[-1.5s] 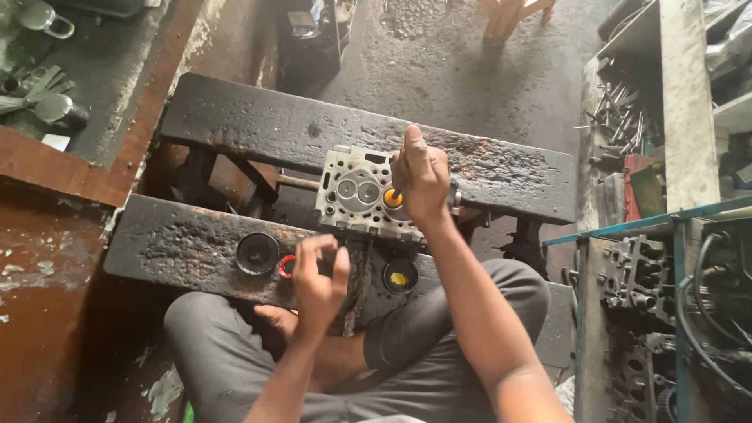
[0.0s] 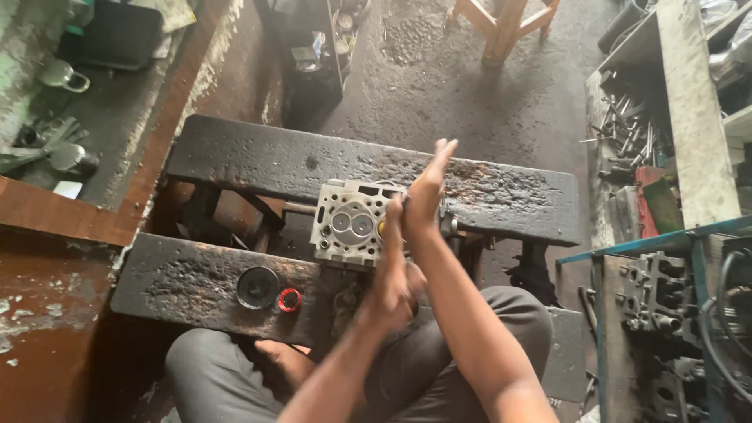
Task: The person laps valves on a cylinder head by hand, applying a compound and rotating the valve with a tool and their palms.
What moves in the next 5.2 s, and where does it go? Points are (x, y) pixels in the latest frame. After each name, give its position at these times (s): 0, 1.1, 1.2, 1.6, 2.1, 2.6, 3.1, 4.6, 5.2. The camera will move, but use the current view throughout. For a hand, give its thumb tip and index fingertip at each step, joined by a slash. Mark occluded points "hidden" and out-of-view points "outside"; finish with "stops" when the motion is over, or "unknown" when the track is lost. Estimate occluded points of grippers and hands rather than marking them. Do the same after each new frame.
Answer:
left hand: (406, 256)/(384, 191) (365, 195)/(382, 156) (396, 249)/(385, 186) (377, 248)/(377, 195) (384, 330)/(390, 295) (383, 331)/(393, 302) (380, 334)/(390, 307) (359, 252)/(370, 217) (363, 255)/(375, 219)
right hand: (445, 161)/(444, 145) (422, 174)/(431, 152) (446, 142)/(457, 126) (440, 160)/(452, 141) (364, 215)/(364, 189) (357, 217)/(369, 178) (378, 217)/(366, 189) (377, 221)/(379, 191) (389, 211)/(385, 189)

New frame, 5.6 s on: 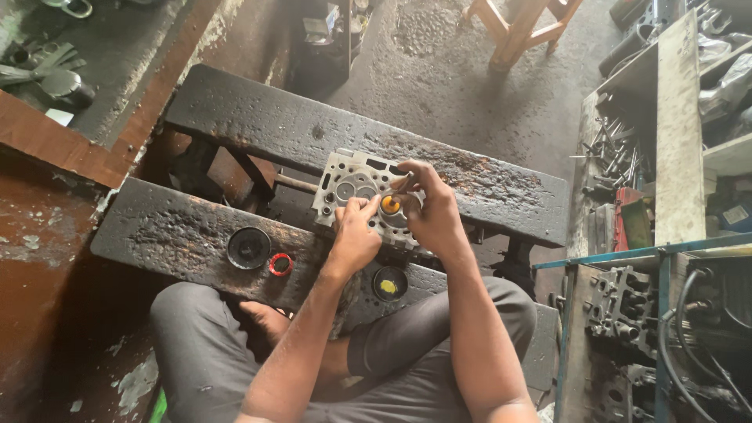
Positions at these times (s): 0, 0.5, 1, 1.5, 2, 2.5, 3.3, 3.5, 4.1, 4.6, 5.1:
valve lapping stick with orange suction cup: (398, 196) (398, 195) (398, 190) (398, 191) (396, 193) (399, 200) (414, 201) (420, 190) (413, 196) (424, 193) (426, 187)
left hand: (366, 232)/(378, 198) (368, 234)/(378, 196) (368, 235)/(377, 193) (367, 237)/(383, 197) (351, 261)/(336, 231) (347, 289)/(345, 280) (409, 178)/(429, 145) (418, 189)/(429, 143) (415, 182)/(430, 158) (434, 230)/(416, 168) (429, 218)/(415, 161)
right hand: (394, 199)/(400, 166) (400, 191)/(400, 175) (403, 191)/(393, 174) (403, 190)/(393, 175) (394, 194)/(399, 162) (414, 144)/(412, 179) (452, 151)/(450, 132) (464, 152)/(461, 132) (459, 162)/(459, 143) (485, 143)/(479, 133) (465, 136)/(491, 125)

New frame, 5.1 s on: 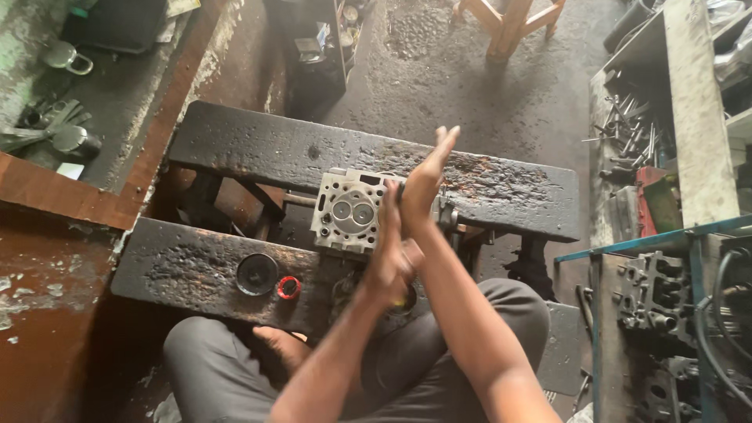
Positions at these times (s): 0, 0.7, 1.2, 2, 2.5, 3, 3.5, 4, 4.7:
valve lapping stick with orange suction cup: (398, 197) (392, 199) (388, 202) (374, 201) (371, 217) (365, 221) (384, 212) (387, 225) (375, 215)
left hand: (400, 231)/(384, 173) (366, 207)/(385, 155) (365, 222)/(372, 165) (364, 282)/(360, 281) (363, 292)/(354, 292) (367, 292)/(357, 291) (367, 289)/(358, 291) (372, 292)/(365, 294) (349, 297)/(343, 284)
right hand: (431, 141)/(461, 124) (439, 161)/(415, 146) (443, 136)/(441, 128) (373, 196)/(367, 178) (399, 198)/(386, 198) (379, 202)/(370, 201) (378, 210)/(392, 171) (389, 213)/(383, 211) (380, 205)/(373, 194)

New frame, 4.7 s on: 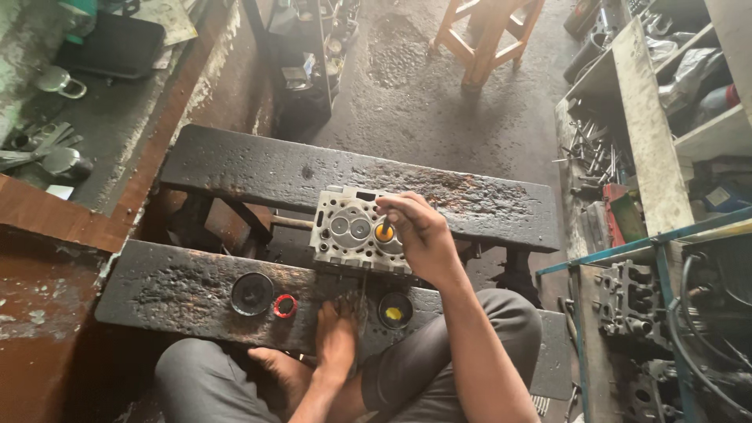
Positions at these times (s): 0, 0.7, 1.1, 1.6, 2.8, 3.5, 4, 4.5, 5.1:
valve lapping stick with orange suction cup: (387, 223) (381, 211) (384, 216) (387, 228) (393, 220) (394, 225) (394, 220) (391, 222) (408, 212)
left hand: (348, 312)/(342, 299) (339, 304)/(338, 303) (341, 303)/(339, 298) (351, 315)/(347, 305) (346, 314)/(337, 313) (358, 248)/(366, 201) (372, 195)/(389, 154) (361, 161)/(401, 133) (390, 232)/(394, 176)
right hand: (388, 216)/(382, 205) (381, 202)/(374, 203) (386, 208)/(380, 202) (369, 234)/(371, 219) (375, 214)/(401, 201) (427, 155)/(396, 156) (433, 175)/(432, 153) (415, 201)/(413, 175) (442, 166)/(455, 150)

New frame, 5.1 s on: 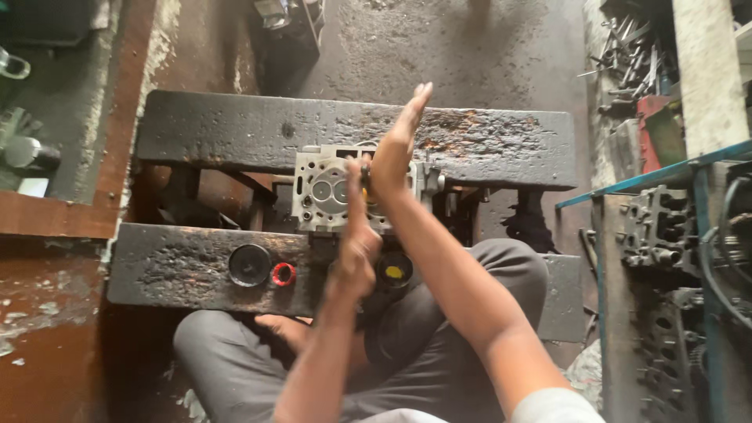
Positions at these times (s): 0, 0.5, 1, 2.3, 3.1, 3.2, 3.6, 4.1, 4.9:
valve lapping stick with orange suction cup: (367, 180) (372, 177) (361, 180) (354, 187) (354, 188) (352, 188) (351, 185) stops
left hand: (340, 210)/(346, 138) (347, 218)/(345, 138) (377, 264)/(355, 210) (401, 289)/(398, 272) (400, 291)/(398, 275) (400, 291)/(398, 275) (401, 291)/(398, 276) (400, 292)/(397, 277) (337, 250)/(337, 211)
right hand: (406, 116)/(425, 91) (419, 98)/(434, 79) (412, 99)/(420, 75) (344, 164)/(341, 160) (344, 169)/(342, 162) (341, 173)/(341, 160) (333, 183)/(336, 158) (339, 186)/(332, 160) (340, 178)/(345, 143)

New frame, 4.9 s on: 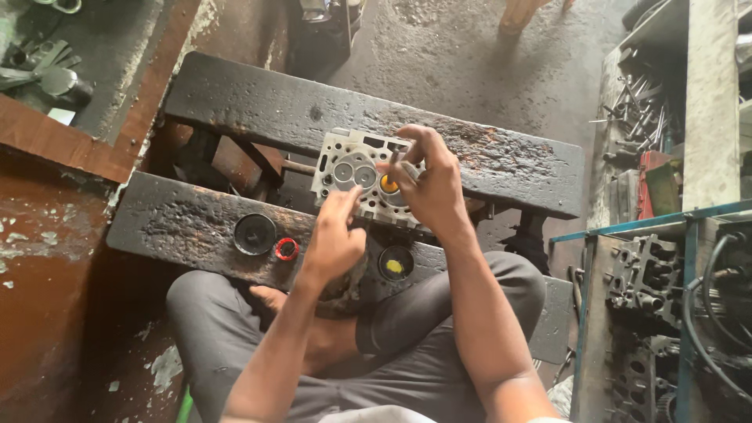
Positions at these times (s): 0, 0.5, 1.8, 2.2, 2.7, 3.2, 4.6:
valve lapping stick with orange suction cup: (391, 170) (390, 172) (391, 175) (392, 178) (393, 179) (394, 170) (380, 187)
left hand: (359, 239)/(365, 202) (361, 215)/(367, 177) (363, 233)/(372, 196) (354, 274)/(341, 249) (360, 284)/(357, 275) (359, 152)/(379, 114) (365, 131)/(392, 101)
right hand: (384, 166)/(397, 134) (390, 162)/(390, 149) (390, 165)/(387, 154) (378, 169)/(399, 155) (394, 122)/(402, 163) (428, 123)/(397, 110) (407, 166)/(414, 144)

